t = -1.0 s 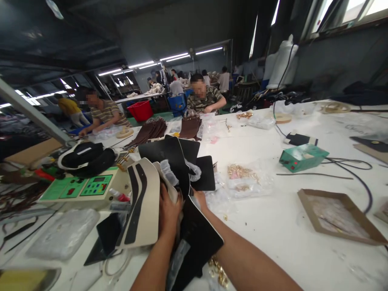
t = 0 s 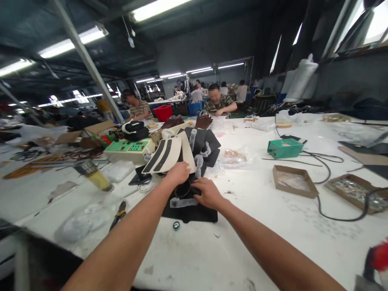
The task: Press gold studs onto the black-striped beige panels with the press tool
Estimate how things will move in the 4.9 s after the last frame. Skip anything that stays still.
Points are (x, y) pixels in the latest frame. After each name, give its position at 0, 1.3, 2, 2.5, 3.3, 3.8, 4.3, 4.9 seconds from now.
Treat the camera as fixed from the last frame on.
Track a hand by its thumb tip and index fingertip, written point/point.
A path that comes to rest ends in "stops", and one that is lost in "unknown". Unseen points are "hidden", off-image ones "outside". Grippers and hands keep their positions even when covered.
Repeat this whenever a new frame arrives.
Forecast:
black panel with plastic-wrapped handle: (191, 209) (192, 164) (181, 148) (182, 169) (182, 169) (185, 191) (189, 195) (186, 201)
beige panel with black stripes: (162, 156) (161, 179) (165, 176) (160, 184) (159, 190) stops
pile of gold metal fittings: (205, 194) (205, 194) (205, 194) (205, 191) (211, 210) (216, 218) stops
left hand: (195, 167)/(192, 165) (170, 185)/(172, 173) (187, 170)/(179, 162) (183, 182)/(179, 177) (183, 186)/(179, 176) (178, 194)/(173, 182) (181, 197)/(180, 186) (201, 235)/(197, 223)
right hand: (196, 196)/(191, 187) (193, 157)/(192, 155) (176, 151)/(176, 140) (203, 194)/(203, 187) (211, 207)/(209, 204) (219, 188)/(213, 184) (217, 182)/(215, 184) (225, 200)/(222, 198)

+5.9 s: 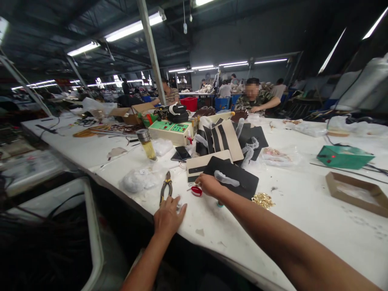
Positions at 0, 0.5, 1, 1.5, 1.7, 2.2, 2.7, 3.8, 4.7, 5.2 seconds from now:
small crumpled plastic wrapper: (179, 207) (174, 204) (169, 200) (165, 198) stops
small white-handled screwdriver: (194, 187) (193, 185) (231, 206) (292, 186) (277, 177) (274, 189) (277, 200) (235, 196) (239, 199) (238, 201)
small gold metal fitting: hidden hidden hidden hidden hidden hidden (253, 217) (221, 208) (223, 210) (223, 210)
left hand: (182, 204)/(180, 197) (166, 203)/(167, 198) (183, 217)/(182, 208) (264, 227)/(264, 213) (264, 210)/(260, 194) (263, 213)/(266, 211) (256, 220)/(258, 221) (225, 209)/(221, 206) (226, 211)/(222, 209) (226, 211)/(222, 210)
right hand: (202, 185)/(196, 186) (195, 185)/(196, 187) (231, 213)/(229, 213) (292, 192)/(287, 192) (275, 182)/(272, 184) (273, 193)/(265, 194) (279, 210)/(270, 203) (232, 198)/(230, 197) (238, 201)/(236, 201) (236, 203)/(234, 203)

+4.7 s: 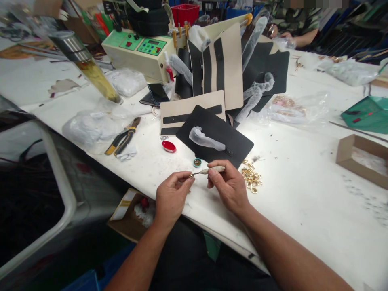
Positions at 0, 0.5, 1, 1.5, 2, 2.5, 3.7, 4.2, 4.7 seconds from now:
small white-handled screwdriver: (210, 170) (209, 171) (210, 167) (211, 166) (236, 153) (233, 158) (230, 165) (212, 167) (214, 166)
small gold metal fitting: (192, 175) (192, 175) (178, 172) (178, 164) stops
small gold metal fitting: hidden hidden hidden hidden (234, 182) (214, 178) (190, 176) (173, 174) (173, 174)
left hand: (193, 178)/(191, 174) (193, 178)/(191, 175) (177, 174)/(178, 172) (203, 194)/(204, 192) (235, 191)/(235, 182) (215, 181)/(218, 180) (189, 181)/(190, 179) (177, 178)/(174, 172) (203, 187)/(204, 183)
right hand: (209, 170)/(209, 168) (207, 172)/(206, 170) (212, 168)/(207, 166) (210, 168)/(205, 166) (245, 150)/(239, 150) (232, 159)/(228, 155) (228, 162)/(226, 166) (211, 168)/(206, 165) (212, 166)/(208, 164)

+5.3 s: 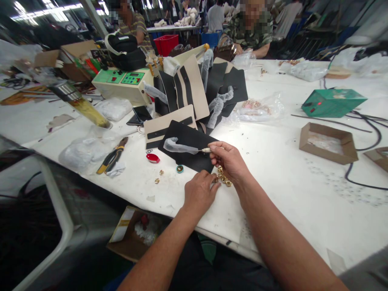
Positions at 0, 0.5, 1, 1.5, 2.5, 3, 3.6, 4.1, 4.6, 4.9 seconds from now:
small white-handled screwdriver: (206, 150) (198, 162) (184, 175) (184, 177) (190, 170) (206, 149) (193, 164) (182, 175) (183, 176) (189, 172)
small gold metal fitting: (216, 179) (191, 184) (175, 185) (174, 184) (183, 185) stops
small gold metal fitting: hidden hidden hidden hidden hidden (215, 177) (175, 180) (172, 182) stops
left hand: (219, 183)/(217, 179) (190, 187)/(190, 183) (174, 187)/(173, 183) (173, 187)/(173, 182) (181, 195)/(182, 188) (215, 180)/(216, 174) (175, 183)/(176, 180) (169, 186)/(172, 184) stops
right hand: (210, 147)/(209, 147) (197, 161)/(198, 159) (180, 174)/(183, 176) (180, 178)/(182, 179) (187, 172)/(184, 171) (211, 147)/(210, 145) (190, 163)/(189, 162) (178, 174)/(179, 175) (178, 176)/(179, 176) (185, 169)/(185, 173)

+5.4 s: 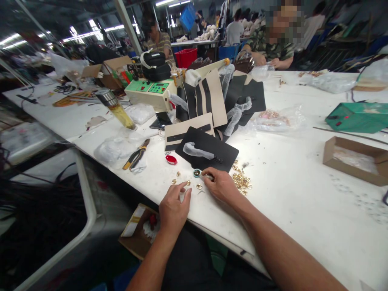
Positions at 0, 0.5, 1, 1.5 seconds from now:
small white-handled screwdriver: (206, 175) (215, 165) (227, 156) (221, 160)
small gold metal fitting: hidden hidden (236, 185) (213, 184)
left hand: (188, 189)/(187, 183) (215, 198)/(216, 191) (236, 185)/(236, 180) (212, 185)/(216, 186)
right hand: (205, 177)/(201, 176) (213, 165)/(211, 165) (231, 153)/(228, 153) (219, 162)/(218, 159)

